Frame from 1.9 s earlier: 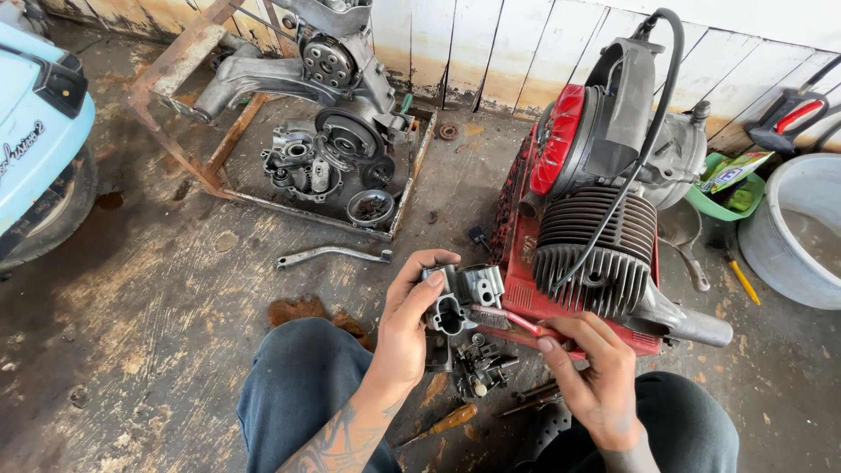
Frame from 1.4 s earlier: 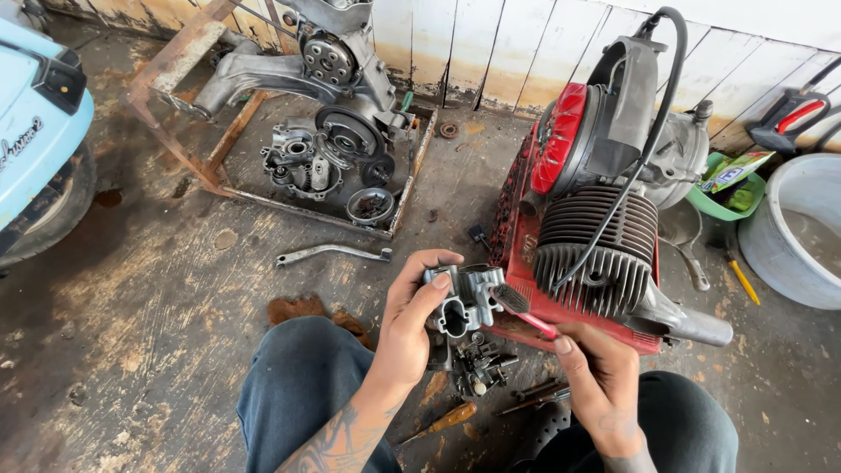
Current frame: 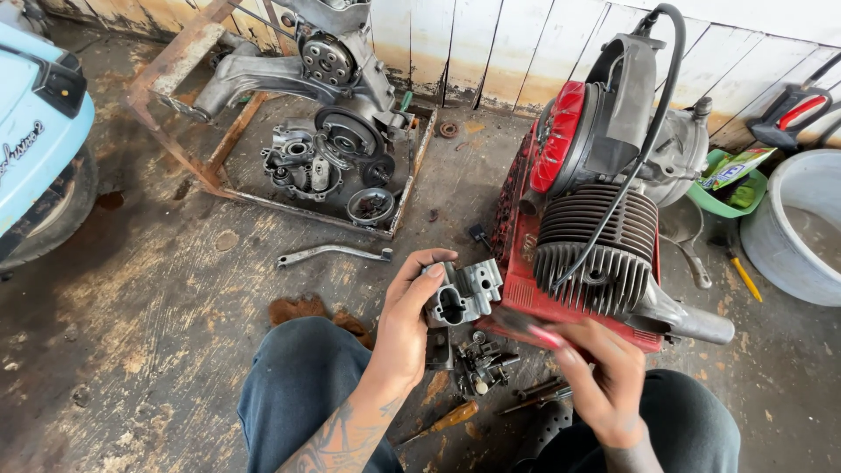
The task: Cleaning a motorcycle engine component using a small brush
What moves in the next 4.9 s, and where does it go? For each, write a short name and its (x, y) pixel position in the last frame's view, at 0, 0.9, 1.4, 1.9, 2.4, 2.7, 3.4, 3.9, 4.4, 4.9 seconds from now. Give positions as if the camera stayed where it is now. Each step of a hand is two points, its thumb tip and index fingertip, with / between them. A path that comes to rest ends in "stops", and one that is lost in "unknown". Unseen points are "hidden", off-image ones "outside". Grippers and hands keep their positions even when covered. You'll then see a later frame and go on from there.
red toothbrush with dark bristles: (545, 338) (533, 325) (535, 315) (556, 325) (543, 327) (546, 324) (538, 309) (518, 323) (521, 336) (539, 320)
left hand: (435, 271)/(456, 256) (430, 268)/(452, 254) (426, 264)/(457, 265) (429, 271)/(449, 257) (449, 284)/(446, 255) (447, 283)/(448, 254) (407, 259)/(459, 264) (410, 258)/(459, 263) (424, 264)/(460, 262) (423, 267)/(453, 256)
right hand: (558, 354)/(546, 331) (542, 346)/(547, 326) (554, 328)/(551, 320) (587, 342)/(572, 333) (576, 343)/(562, 335) (578, 340)/(567, 336) (571, 328)/(563, 324) (557, 340)/(560, 325) (560, 345)/(567, 335) (582, 337)/(594, 325)

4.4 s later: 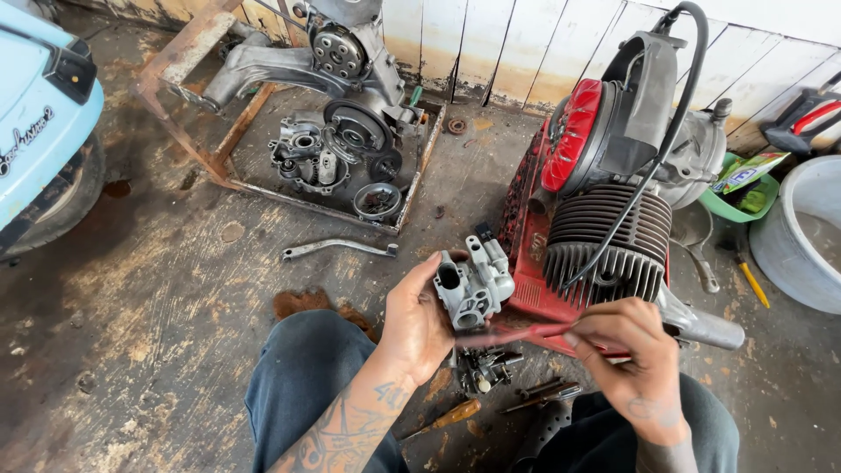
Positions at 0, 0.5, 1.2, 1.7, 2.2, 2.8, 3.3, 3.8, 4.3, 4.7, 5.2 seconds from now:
gray metal carburetor body: (470, 282) (466, 280) (496, 302) (549, 337) (569, 316) (561, 278) (554, 248) (397, 108) (396, 157) stops
red toothbrush with dark bristles: (528, 332) (547, 317) (573, 299) (615, 253) (631, 266) (658, 245) (613, 213) (647, 42) outside (651, 107) (553, 233)
left hand: (433, 259)/(469, 257) (432, 261)/(462, 251) (500, 331)/(475, 257) (557, 384)/(559, 329) (565, 305)/(556, 241) (523, 234)/(583, 243) (512, 213)/(544, 209) (331, 90)/(420, 34) (328, 124)/(379, 110) (332, 106)/(388, 109) (338, 128)/(377, 119)
right hand: (567, 343)/(574, 333) (589, 335)/(603, 323) (564, 328)/(546, 322) (584, 314)/(555, 279) (602, 306)/(578, 283) (600, 295)/(599, 248) (594, 275)/(591, 214) (689, 102)/(632, 125) outside (607, 177)/(596, 160) (569, 219)/(533, 267)

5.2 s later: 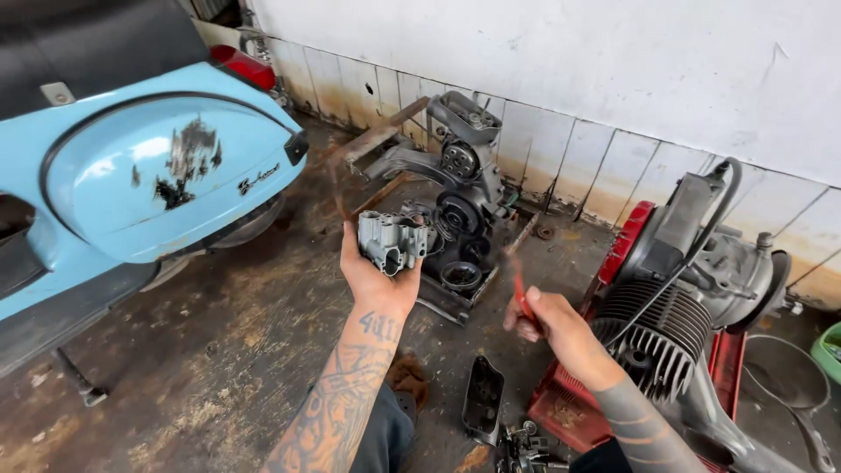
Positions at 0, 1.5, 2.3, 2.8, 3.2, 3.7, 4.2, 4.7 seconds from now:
gray metal carburetor body: (393, 242) (414, 307) (422, 306) (431, 310) (432, 310) (436, 311) (435, 300) (440, 301)
red toothbrush with dark bristles: (520, 296) (493, 336) (529, 323) (521, 344) (532, 344) (532, 348) (518, 346) (518, 349)
left hand: (343, 218)/(374, 210) (369, 279)/(406, 268) (367, 270)/(432, 267) (378, 274)/(439, 273) (377, 275)/(441, 272) (383, 274)/(441, 270) (381, 289)/(452, 268) (384, 293)/(453, 271)
right hand: (532, 284)/(508, 326) (515, 338)/(524, 319) (549, 328)/(554, 316) (540, 344)/(550, 332) (552, 346)/(556, 329) (545, 348)/(552, 335) (537, 347)/(542, 327) (537, 348)/(539, 329)

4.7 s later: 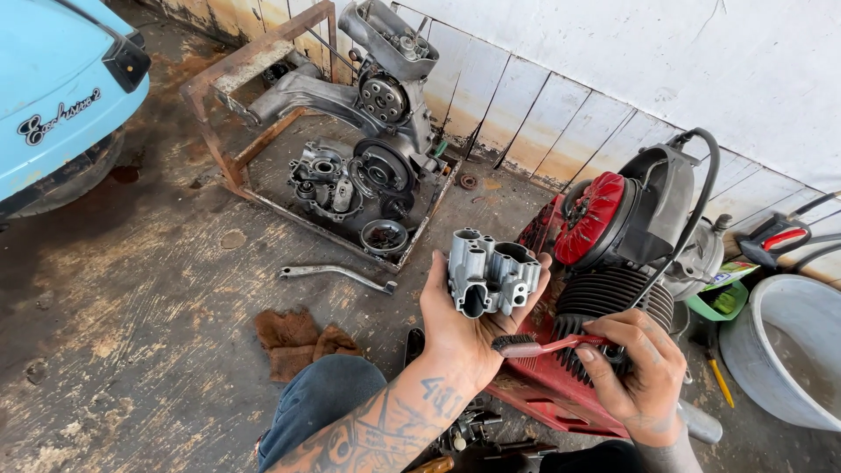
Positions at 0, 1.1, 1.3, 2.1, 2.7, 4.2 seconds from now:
gray metal carburetor body: (491, 275) (471, 269) (474, 269) (476, 274) (475, 274) (469, 271)
red toothbrush with dark bristles: (561, 344) (550, 329) (544, 330) (537, 339) (531, 345) (544, 336)
left hand: (434, 251)/(513, 248) (408, 246)/(454, 234) (407, 248)/(458, 234) (409, 257)/(465, 241) (409, 257)/(461, 245) (406, 250)/(458, 236)
right hand: (581, 349)/(590, 330) (576, 341)/(585, 324) (574, 346)/(579, 328) (569, 353)/(578, 339) (565, 356)/(571, 343) (574, 350)/(583, 336)

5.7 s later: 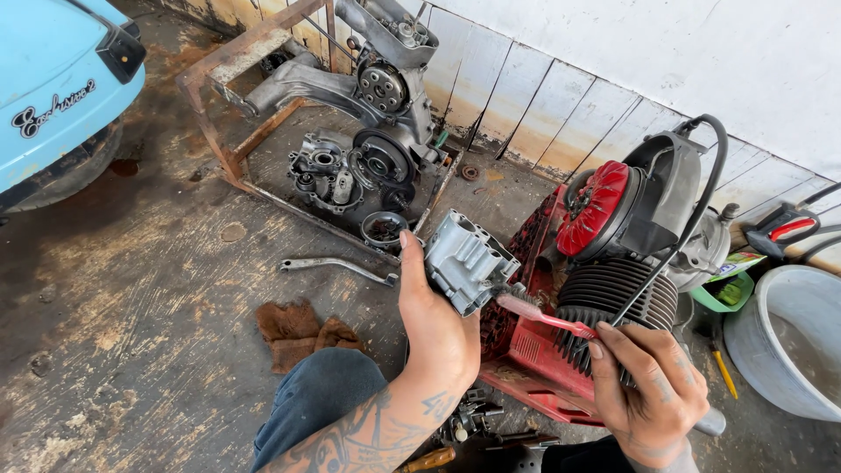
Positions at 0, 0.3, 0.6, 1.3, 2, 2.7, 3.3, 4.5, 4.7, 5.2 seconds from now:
gray metal carburetor body: (468, 263) (473, 265) (478, 269) (503, 285) (501, 280) (500, 283) (519, 292) (576, 312) (575, 313) (587, 336)
red toothbrush with dark bristles: (559, 323) (558, 327) (566, 324) (573, 317) (568, 336) (608, 322) (539, 262) (564, 250) (567, 251) (589, 267)
left hand: (405, 243)/(449, 229) (410, 245)/(456, 236) (415, 244)/(471, 239) (469, 239)/(504, 232) (453, 233)/(499, 231) (435, 237)/(491, 232) (465, 275)/(499, 268) (554, 320)/(554, 287) (544, 319)/(554, 287) (559, 346)/(571, 301)
right hand: (598, 340)/(607, 328) (595, 343)/(607, 330) (601, 340)/(612, 326) (597, 325)/(593, 311) (595, 343)/(590, 327) (620, 330)/(614, 316) (547, 333)/(545, 288) (629, 325)/(542, 336) (631, 332)/(539, 328) (636, 375)/(565, 342)

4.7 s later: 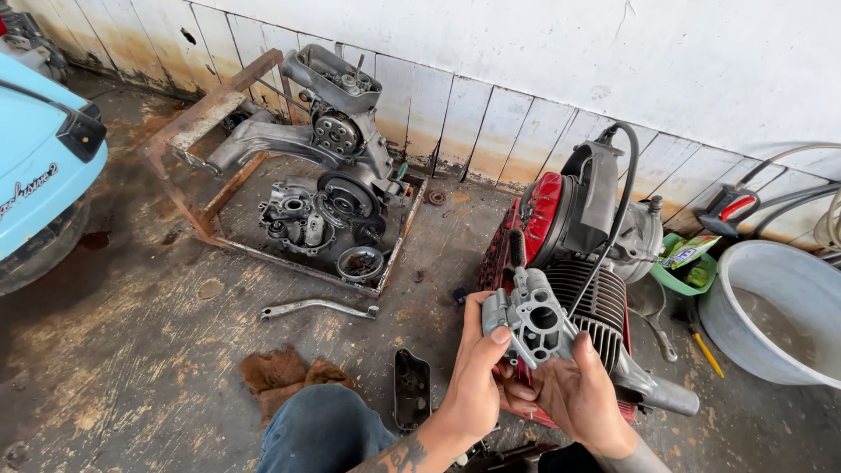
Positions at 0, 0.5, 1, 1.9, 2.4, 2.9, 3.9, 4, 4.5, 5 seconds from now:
gray metal carburetor body: (531, 321) (542, 341) (544, 348) (546, 345) stops
red toothbrush with dark bristles: (518, 263) (539, 275) stops
left hand: (496, 330)/(508, 299) (506, 353)/(521, 309) (508, 363)/(525, 316) (510, 361)/(524, 316) (510, 360)/(525, 314) (511, 359)/(525, 315) stops
right hand: (585, 331)/(504, 339) (595, 371)/(530, 349) (598, 382)/(528, 349) (599, 379)/(533, 346) (600, 380)/(546, 341) (601, 378)/(544, 340) (598, 371)/(540, 341) (601, 373)/(538, 345) (601, 370)/(538, 342) (598, 369)/(548, 339)

